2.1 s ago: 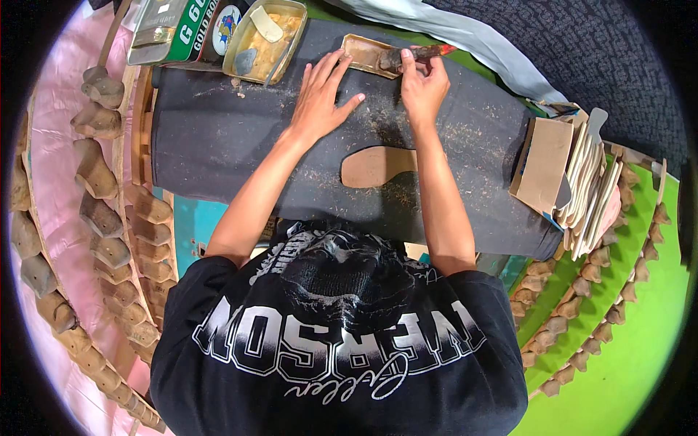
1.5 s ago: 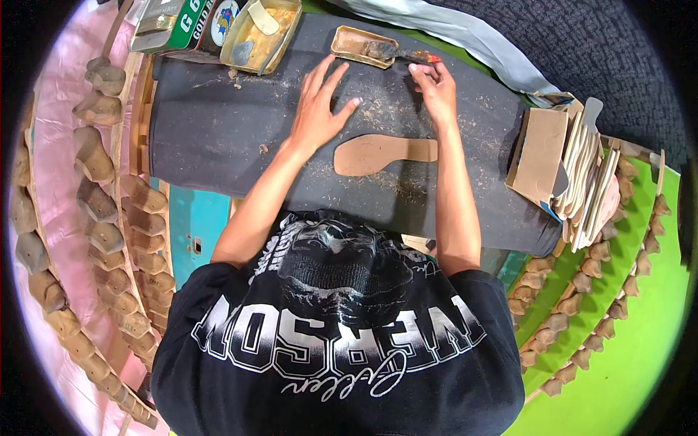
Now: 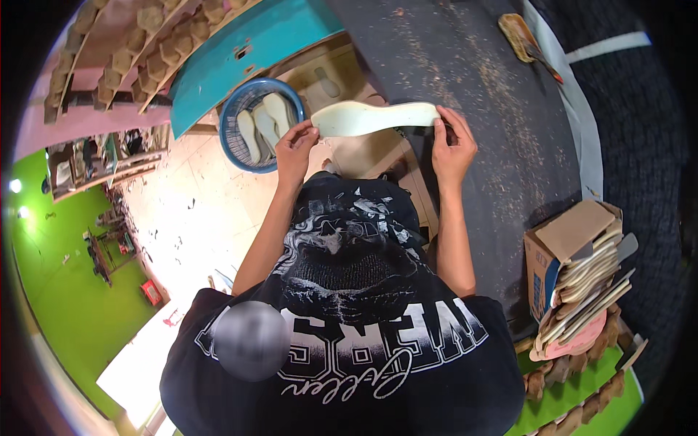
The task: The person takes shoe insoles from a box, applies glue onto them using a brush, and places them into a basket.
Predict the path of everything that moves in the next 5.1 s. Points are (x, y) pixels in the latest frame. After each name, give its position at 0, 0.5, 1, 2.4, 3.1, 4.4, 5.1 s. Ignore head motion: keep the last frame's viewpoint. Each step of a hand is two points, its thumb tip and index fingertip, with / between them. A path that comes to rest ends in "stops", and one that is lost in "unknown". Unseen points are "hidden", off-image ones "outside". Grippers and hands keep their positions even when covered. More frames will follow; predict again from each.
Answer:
tan insole with white backing: (374, 117) (265, 147) (252, 132) (257, 142) hidden hidden hidden
tan insole with dark marks: hidden hidden hidden hidden hidden (586, 253) (458, 73)
left hand: (312, 128)/(312, 123) (254, 157)/(252, 146) (254, 130)/(255, 115) (365, 167)/(364, 164) (554, 212)/(564, 216) (576, 181)/(600, 160) (432, 48)/(441, 38)
right hand: (438, 119)/(439, 109) (317, 151)/(321, 139) (280, 166)/(293, 156) (367, 178)/(379, 168) (500, 287)/(509, 284) (555, 289)/(563, 293) (466, 131)/(495, 123)

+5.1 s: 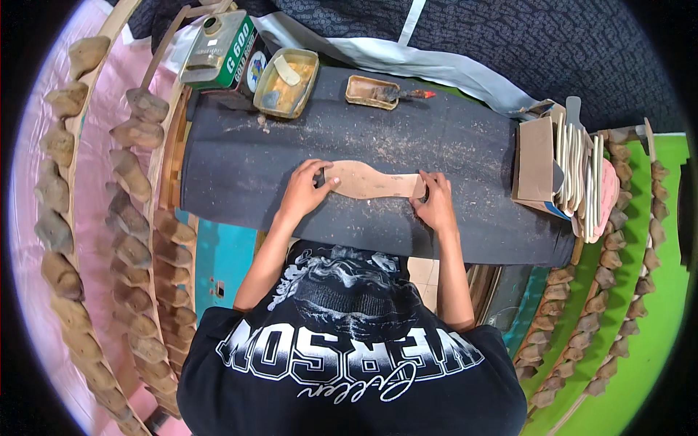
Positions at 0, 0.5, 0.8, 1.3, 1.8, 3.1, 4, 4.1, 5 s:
red-handled glue brush: (405, 95) (404, 87) (381, 81) (417, 165) (422, 184) (449, 178) (440, 193) (454, 189) (426, 194)
tan insole with dark marks: (374, 182) (375, 182) (375, 182) (375, 184) (391, 197) (394, 198) (394, 197) (393, 198) (403, 195)
left hand: (336, 179)/(331, 161) (366, 119)/(354, 90) (364, 124)/(354, 93) (339, 206)/(335, 165) (361, 219)/(348, 186) (365, 225)/(349, 193) (364, 224)/(349, 191) (365, 223)/(348, 191) (373, 218)/(357, 186)
right hand: (415, 198)/(424, 170) (401, 89)/(408, 88) (386, 87)/(391, 81) (411, 164)/(412, 162) (405, 186)/(413, 179) (438, 177)/(446, 172) (433, 191)/(441, 188) (438, 189)/(446, 185) (417, 194)/(422, 190)

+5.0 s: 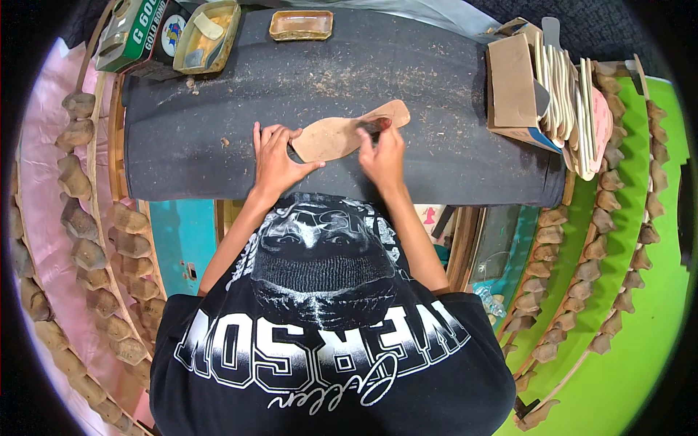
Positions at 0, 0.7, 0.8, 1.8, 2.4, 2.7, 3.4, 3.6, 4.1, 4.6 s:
red-handled glue brush: (373, 125) (417, 103) (395, 104) (362, 96) (372, 99) (376, 98) (361, 105) (359, 105) (368, 33) (322, 3)
tan insole with dark marks: (350, 133) (368, 125) (369, 125) (366, 124) (370, 124) (370, 125) (371, 123) (370, 124) (346, 107) (348, 107)
left hand: (322, 165)/(298, 132) (333, 155)/(318, 120) (333, 155)/(318, 120) (335, 154)/(321, 117) (335, 155)/(323, 118) (335, 153)/(325, 117) (335, 150)/(322, 115) (334, 148)/(321, 116) (313, 135)/(299, 99) (304, 132)/(293, 100)
right hand: (367, 129)/(373, 124) (395, 104)/(405, 97) (384, 106)/(393, 98) (347, 107)/(360, 102) (352, 101)/(365, 97) (351, 103)/(363, 98) (336, 114)/(347, 108) (333, 113)/(344, 107) (343, 38)/(353, 30) (312, 14)/(322, 3)

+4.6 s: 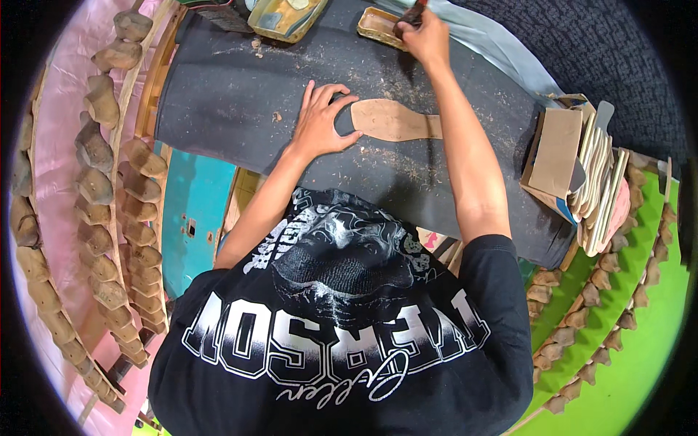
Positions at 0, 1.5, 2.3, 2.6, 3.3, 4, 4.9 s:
red-handled glue brush: (412, 14) (373, 100) (377, 116) (395, 100) (406, 125) (438, 136) (440, 141)
tan insole with dark marks: (406, 123) (407, 122) (406, 121) (408, 121) (405, 122) (404, 131) (401, 149)
left hand: (356, 132)/(355, 98) (354, 129)/(352, 104) (344, 112)/(352, 102) (349, 114)/(354, 103) (367, 144)/(365, 106) (364, 155)/(366, 118) (359, 168)/(364, 134)
right hand: (399, 21)/(411, 15) (364, 110)/(370, 92) (367, 121)/(376, 110) (382, 110)/(394, 99) (391, 131)/(401, 124) (416, 133)/(427, 142) (418, 143)/(429, 140)

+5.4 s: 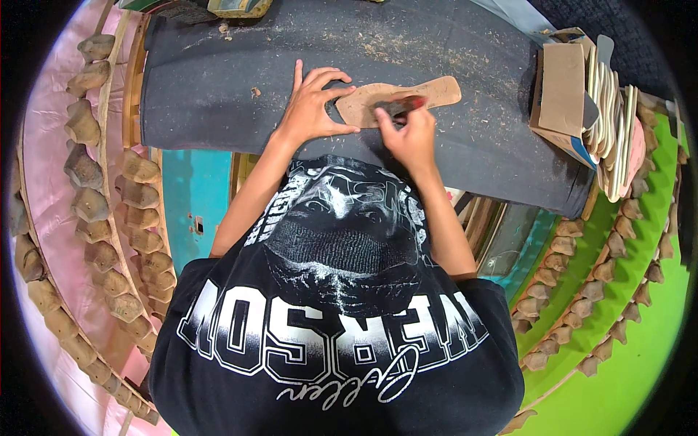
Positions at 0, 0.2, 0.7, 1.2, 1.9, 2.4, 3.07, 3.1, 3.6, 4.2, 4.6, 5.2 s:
red-handled glue brush: (400, 106) (440, 96) (438, 86) (487, 96) (494, 95) (412, 95) (375, 104) (371, 104) (474, 86) (425, 94) (453, 87) (488, 92)
right hand: (379, 112)/(390, 108) (419, 92)/(430, 92) (417, 88)/(429, 83) (465, 92)/(477, 92) (473, 94)/(484, 91) (402, 98)/(411, 90) (373, 103)/(381, 95) (370, 104)/(379, 97) (457, 83)/(469, 82) (405, 95)/(417, 91) (428, 86)/(441, 83) (463, 84)/(473, 87)

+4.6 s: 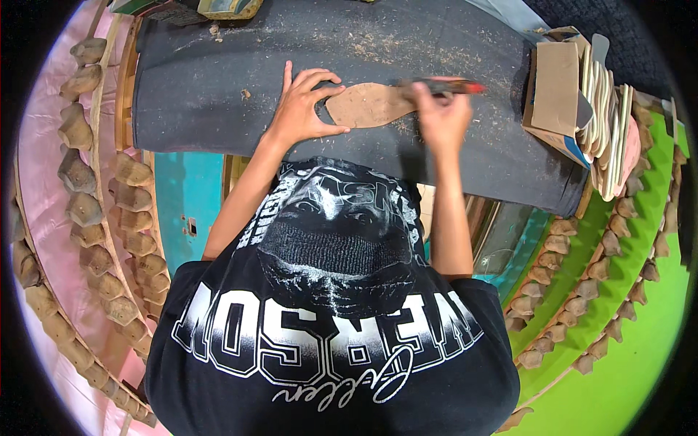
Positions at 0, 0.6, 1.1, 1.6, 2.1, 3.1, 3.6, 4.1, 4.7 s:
red-handled glue brush: (445, 87) (480, 91) (457, 91) (414, 92) (464, 86) (363, 116) (369, 116) (359, 86) (344, 99)
right hand: (419, 86)/(432, 83) (455, 84)/(466, 86) (432, 91)/(444, 92) (397, 96)/(410, 88) (446, 89)/(460, 83) (359, 116)/(364, 109) (360, 119)/(364, 110) (352, 90)/(357, 80) (343, 97)/(346, 87)

